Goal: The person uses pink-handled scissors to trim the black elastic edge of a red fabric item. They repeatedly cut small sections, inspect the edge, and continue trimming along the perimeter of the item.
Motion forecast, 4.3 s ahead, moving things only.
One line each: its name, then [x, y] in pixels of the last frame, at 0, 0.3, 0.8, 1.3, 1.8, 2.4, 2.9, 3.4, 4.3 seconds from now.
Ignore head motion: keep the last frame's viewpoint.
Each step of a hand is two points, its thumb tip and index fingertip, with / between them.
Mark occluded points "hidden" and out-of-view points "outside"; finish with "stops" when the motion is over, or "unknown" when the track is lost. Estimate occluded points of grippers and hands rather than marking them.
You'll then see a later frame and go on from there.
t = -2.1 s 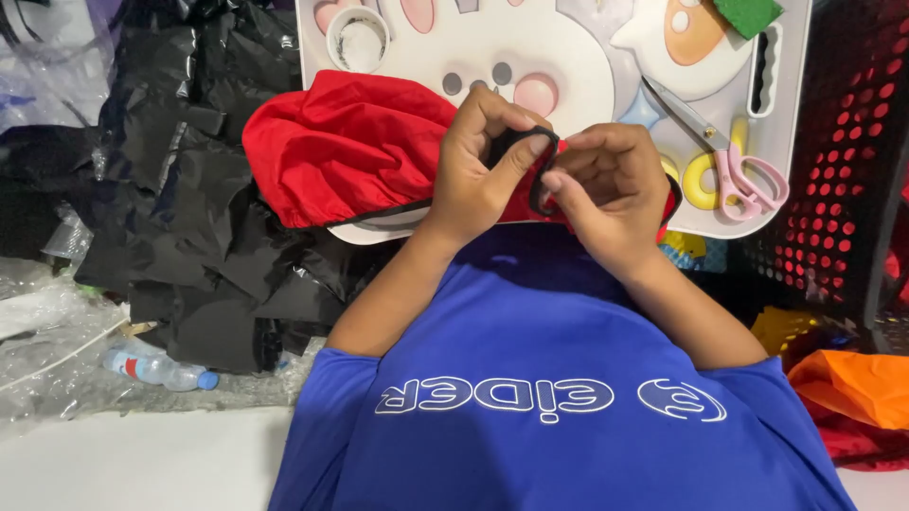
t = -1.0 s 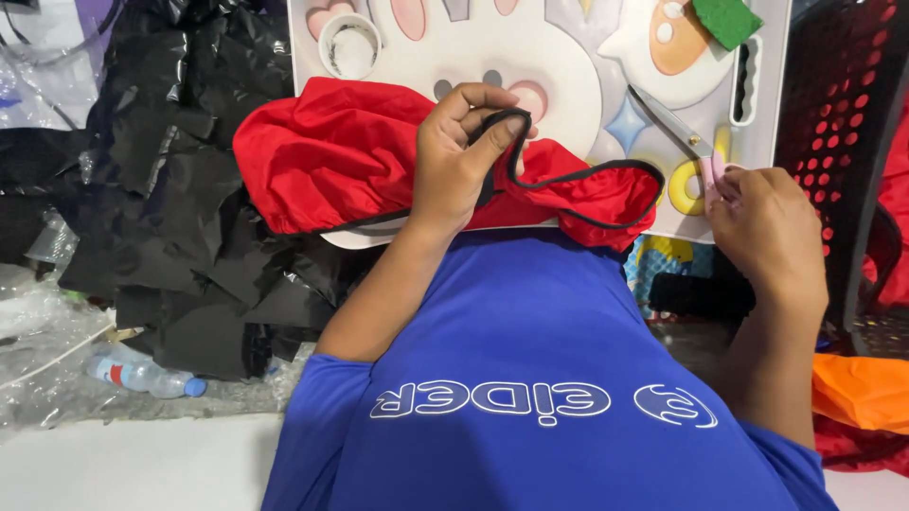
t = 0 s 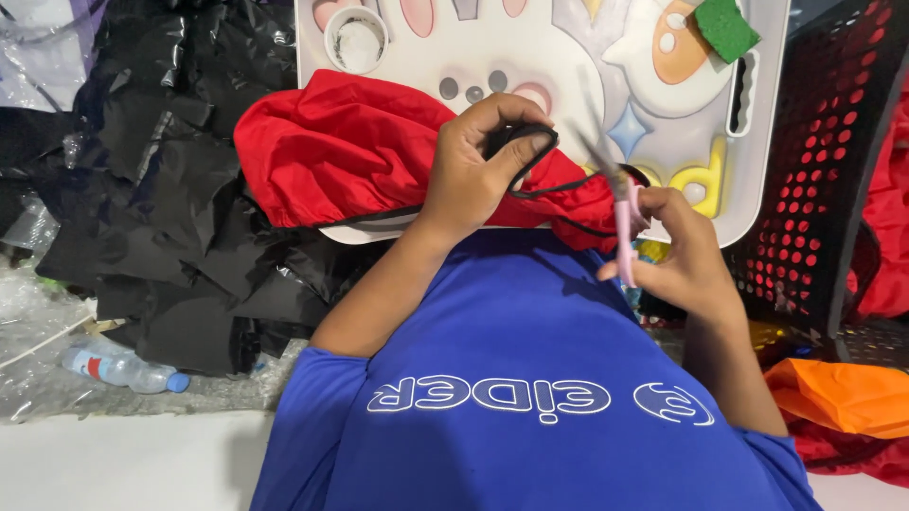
red fabric item with black trim: [405, 153] [396, 152] [396, 152] [396, 152] [396, 152] [395, 154] [394, 139] stops
pink-handled scissors: [616, 179] [600, 184] [602, 189] [624, 181] [610, 196] [652, 183] [625, 197] [620, 200] [662, 178]
left hand: [547, 138]/[544, 126] [531, 145]/[532, 137] [525, 149]/[534, 137] [535, 145]/[534, 139] [526, 158]/[542, 143] [526, 148]/[527, 133] [531, 140]/[520, 140] [529, 156]/[485, 143] [523, 144]/[507, 110]
right hand: [599, 276]/[630, 216] [591, 264]/[629, 217] [609, 254]/[633, 224] [609, 266]/[632, 221] [618, 268]/[641, 226] [630, 260]/[661, 226] [614, 258]/[666, 251] [607, 244]/[660, 239] [621, 241]/[671, 226]

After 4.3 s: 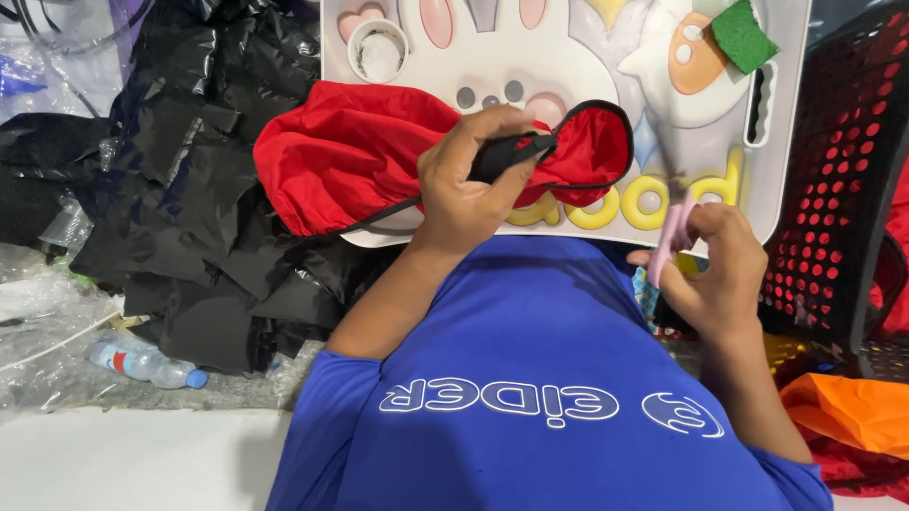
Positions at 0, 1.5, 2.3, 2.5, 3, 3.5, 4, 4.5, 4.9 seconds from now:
red fabric item with black trim: [406, 148] [408, 172] [408, 172] [408, 171] [408, 172] [410, 171] [433, 170] [446, 170] [442, 176]
pink-handled scissors: [676, 187] [610, 205] [606, 202] [628, 203] [607, 208] [629, 207] [707, 138] [701, 150] [709, 148]
left hand: [537, 151]/[522, 119] [540, 156]/[538, 140] [536, 155]/[547, 137] [541, 154]/[550, 138] [539, 156]/[549, 143] [542, 164]/[547, 138] [524, 121]/[541, 133] [550, 116]/[554, 107] [536, 151]/[543, 143]
right hand: [634, 249]/[685, 235] [614, 252]/[629, 235] [619, 248]/[624, 234] [605, 267]/[633, 233] [591, 267]/[636, 244] [619, 278]/[662, 245] [721, 199]/[737, 186] [703, 179]/[729, 210] [715, 192]/[735, 190]

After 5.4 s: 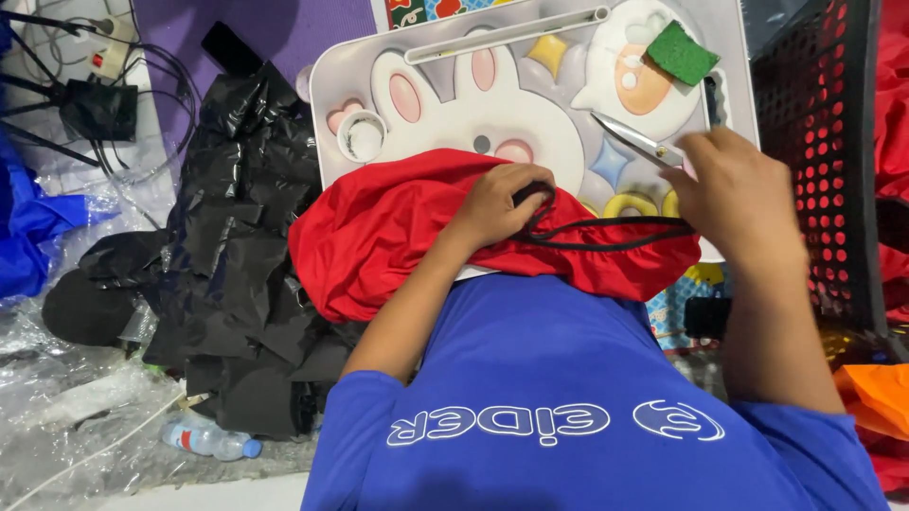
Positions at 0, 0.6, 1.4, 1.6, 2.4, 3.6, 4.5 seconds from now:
red fabric item with black trim: [443, 221] [427, 215] [425, 215] [420, 213] [401, 196] [403, 213] [409, 215]
left hand: [544, 194]/[550, 187] [512, 181]/[518, 173] [490, 158]/[495, 153] [474, 132]/[482, 126] [470, 128]/[472, 127] [527, 176]/[526, 150] [527, 182]/[531, 154]
right hand: [666, 174]/[692, 159] [498, 95]/[513, 31] [494, 135]/[492, 92] [513, 114]/[496, 91] [521, 136]/[553, 92] [546, 158]/[557, 159] [543, 172]/[553, 157]

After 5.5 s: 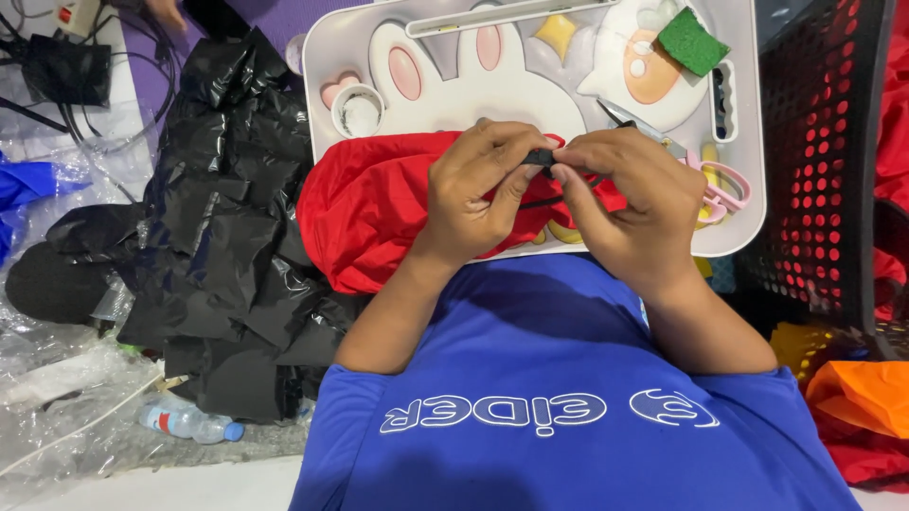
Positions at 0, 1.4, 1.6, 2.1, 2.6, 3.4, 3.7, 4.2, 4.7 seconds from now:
red fabric item with black trim: [416, 200] [416, 204] [416, 205] [420, 206] [416, 210] [401, 225] stops
pink-handled scissors: [675, 150] [675, 150] [675, 150] [672, 149] [675, 153] [614, 195] [604, 194] [598, 190] [633, 178]
left hand: [537, 157]/[553, 146] [543, 156]/[553, 141] [540, 151]/[553, 142] [519, 134]/[531, 128] [520, 126]/[532, 115] [518, 128]/[530, 120] [521, 133]/[530, 123] stops
right hand: [556, 161]/[562, 159] [563, 150]/[560, 158] [581, 148]/[575, 154] [702, 210]/[716, 189] [697, 204]/[713, 197] [610, 280]/[634, 222] [607, 266]/[628, 218] [599, 253]/[619, 217] [608, 271]/[632, 217]

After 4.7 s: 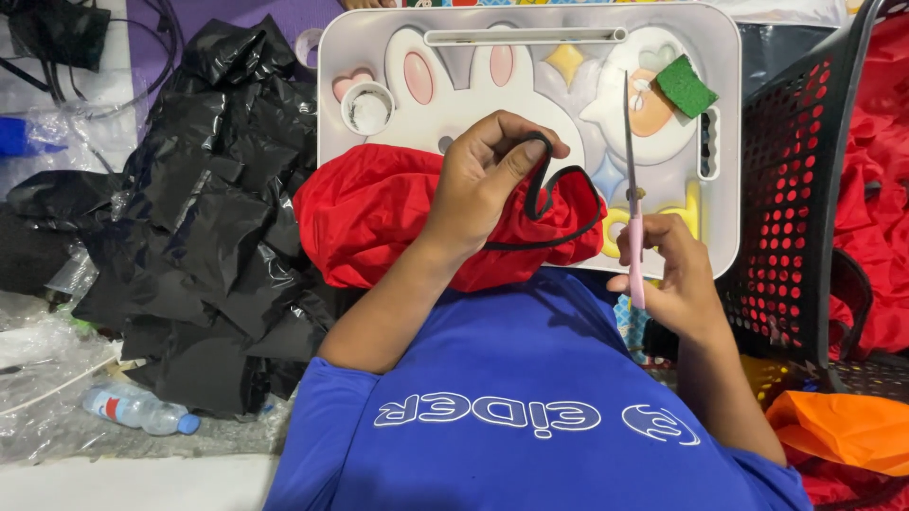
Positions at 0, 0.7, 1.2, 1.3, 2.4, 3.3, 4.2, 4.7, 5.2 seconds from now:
pink-handled scissors: [635, 197] [600, 215] [617, 214] [620, 213] [618, 211] [583, 212] [591, 217] [580, 212] [583, 209]
left hand: [544, 141]/[552, 137] [543, 155]/[549, 145] [542, 161]/[546, 148] [534, 165]/[547, 151] [533, 141]/[544, 132] [532, 141]/[540, 134] [530, 139]/[535, 134] stops
right hand: [602, 283]/[628, 235] [602, 280]/[619, 245] [610, 290]/[646, 258] [615, 285]/[649, 249] [608, 287]/[625, 243] [574, 279]/[593, 241] [579, 295]/[592, 252] [570, 281]/[594, 242] [574, 273]/[592, 241]

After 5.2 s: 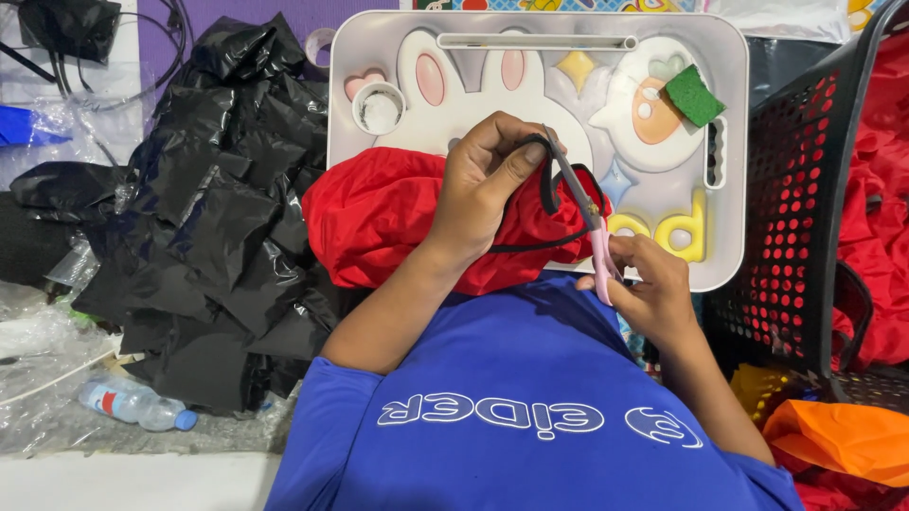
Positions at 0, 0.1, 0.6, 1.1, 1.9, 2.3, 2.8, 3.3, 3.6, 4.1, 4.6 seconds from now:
pink-handled scissors: [592, 214] [600, 218] [645, 214] [634, 223] [633, 225] [631, 228] [643, 223] [638, 231] [640, 230] [641, 228] [651, 222]
left hand: [545, 144]/[548, 141] [545, 144]/[552, 141] [544, 160]/[541, 151] [546, 168]/[542, 156] [547, 170]/[546, 158] [540, 174]/[545, 160] [545, 168]/[545, 160] [547, 172]/[551, 163] stops
right hand: [582, 278]/[600, 246] [584, 282]/[600, 250] [628, 289]/[667, 251] [629, 287]/[669, 262] [646, 288]/[669, 269] [635, 294]/[663, 267] [635, 288]/[666, 266] [664, 289]/[666, 266] [664, 284]/[678, 256] [650, 267]/[677, 259] [634, 295]/[671, 255]

